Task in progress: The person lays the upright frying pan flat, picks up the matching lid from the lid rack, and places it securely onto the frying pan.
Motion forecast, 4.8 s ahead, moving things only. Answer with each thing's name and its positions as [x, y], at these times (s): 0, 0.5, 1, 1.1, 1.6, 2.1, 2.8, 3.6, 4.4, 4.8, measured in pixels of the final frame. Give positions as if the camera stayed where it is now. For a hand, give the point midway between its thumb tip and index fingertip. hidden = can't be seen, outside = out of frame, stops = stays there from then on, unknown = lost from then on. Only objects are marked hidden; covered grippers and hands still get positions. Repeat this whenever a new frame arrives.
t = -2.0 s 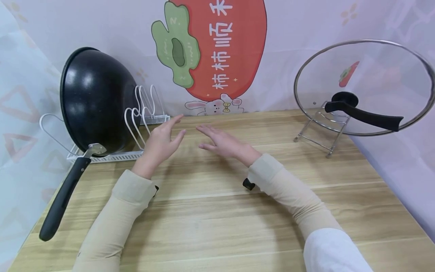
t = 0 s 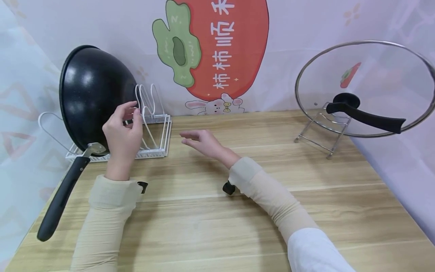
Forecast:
black frying pan: [94, 101] [94, 101] [94, 101] [94, 101] [94, 101] [94, 101] [94, 101] [94, 101] [101, 103] [105, 104]
left hand: [134, 105] [134, 106] [138, 109] [138, 109] [142, 111] [143, 112] [144, 113] [144, 113] [149, 112] [153, 112]
right hand: [180, 138] [173, 137] [163, 140] [161, 141] [156, 142] [153, 144] [152, 144] [153, 145] [157, 145] [160, 145]

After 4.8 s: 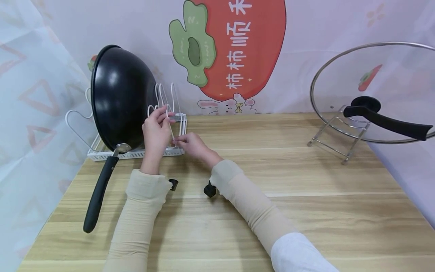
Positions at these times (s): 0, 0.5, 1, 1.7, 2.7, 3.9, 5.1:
black frying pan: [122, 101] [126, 102] [129, 102] [134, 103] [138, 103] [147, 102] [157, 102]
white wire pan rack: [139, 137] [140, 137] [142, 137] [145, 138] [149, 138] [155, 137] [160, 138]
left hand: [167, 111] [170, 110] [174, 110] [178, 109] [183, 108] [192, 107] [201, 107]
right hand: [172, 143] [175, 142] [178, 141] [182, 140] [186, 140] [194, 139] [202, 137]

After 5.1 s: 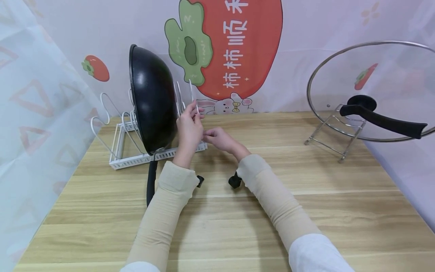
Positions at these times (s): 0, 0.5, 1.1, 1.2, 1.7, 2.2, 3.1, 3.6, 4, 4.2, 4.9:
black frying pan: [153, 102] [156, 102] [159, 102] [160, 101] [162, 102] [164, 101] stops
white wire pan rack: [156, 138] [159, 138] [161, 138] [161, 138] [162, 137] [163, 137] stops
left hand: [198, 106] [201, 106] [203, 105] [204, 105] [206, 105] [207, 104] [208, 102] stops
right hand: [199, 137] [202, 137] [205, 136] [205, 137] [207, 137] [208, 136] stops

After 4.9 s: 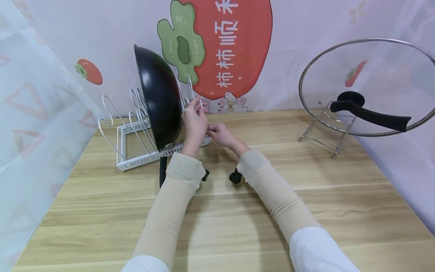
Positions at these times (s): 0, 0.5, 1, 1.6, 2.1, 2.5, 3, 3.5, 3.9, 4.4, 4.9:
left hand: [202, 100] [201, 101] [202, 101] [205, 102] [204, 105] [203, 109] [204, 118] [201, 128] [194, 140] [178, 146] [168, 155]
right hand: [203, 132] [202, 131] [203, 129] [204, 128] [204, 128] [206, 128] [207, 130] [207, 136] [204, 144] [200, 154] [192, 162]

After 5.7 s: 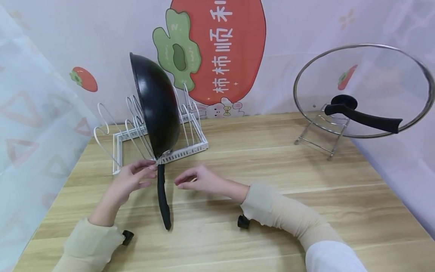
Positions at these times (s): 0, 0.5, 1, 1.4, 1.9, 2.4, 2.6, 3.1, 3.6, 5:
black frying pan: [156, 107] [156, 107] [156, 107] [156, 107] [156, 107] [157, 107] [157, 107] [156, 107] [154, 106] [144, 93]
left hand: [154, 165] [158, 168] [165, 172] [169, 175] [168, 176] [165, 179] [166, 179] [166, 179] [167, 179] [170, 172]
right hand: [176, 186] [171, 199] [165, 200] [162, 204] [158, 208] [158, 211] [158, 210] [160, 210] [162, 208] [168, 200]

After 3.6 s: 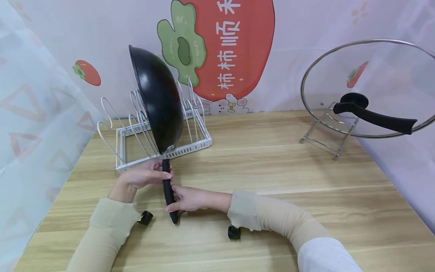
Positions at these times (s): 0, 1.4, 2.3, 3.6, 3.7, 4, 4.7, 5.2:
black frying pan: [158, 101] [148, 88] [143, 80] [140, 69] [140, 67] [139, 64] [142, 56] [147, 51]
left hand: [170, 176] [174, 169] [175, 165] [179, 159] [179, 159] [180, 156] [182, 152] [184, 149]
right hand: [165, 205] [171, 197] [175, 192] [180, 191] [180, 191] [182, 190] [184, 186] [185, 183]

